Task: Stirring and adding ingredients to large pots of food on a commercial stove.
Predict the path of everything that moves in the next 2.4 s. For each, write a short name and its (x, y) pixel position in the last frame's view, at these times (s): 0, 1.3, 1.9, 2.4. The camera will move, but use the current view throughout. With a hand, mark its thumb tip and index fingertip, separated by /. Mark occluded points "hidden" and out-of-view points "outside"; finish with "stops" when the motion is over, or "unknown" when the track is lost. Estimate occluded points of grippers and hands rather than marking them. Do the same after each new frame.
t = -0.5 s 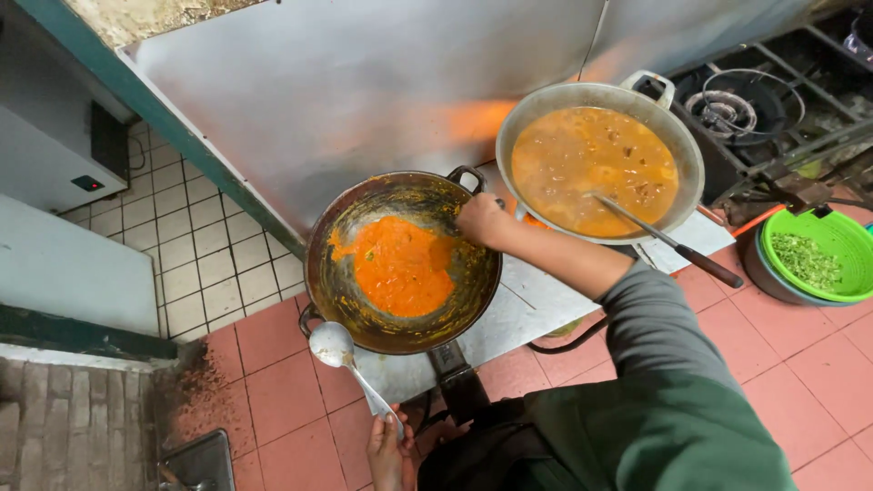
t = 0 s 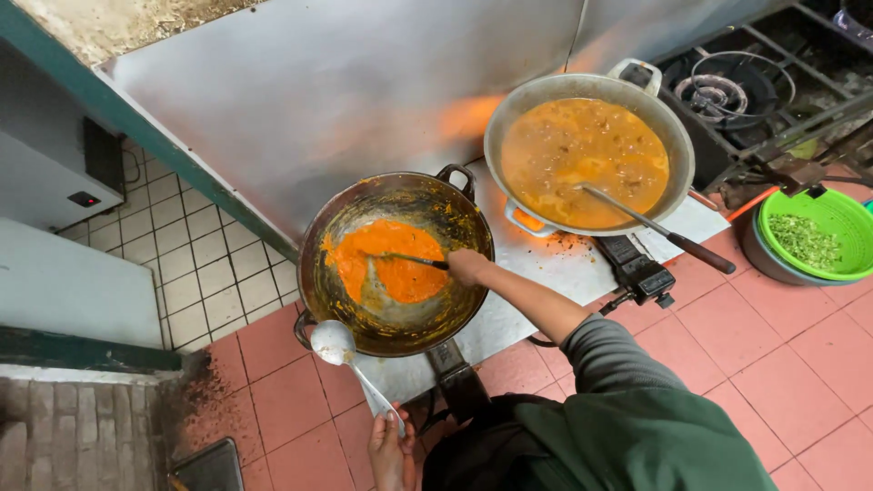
sauce-coated metal wok spatula: (413, 259) (437, 259) (430, 269) (477, 264)
right hand: (452, 276)/(457, 274) (487, 280)/(480, 267) (470, 291)/(465, 284) (517, 283)/(518, 278)

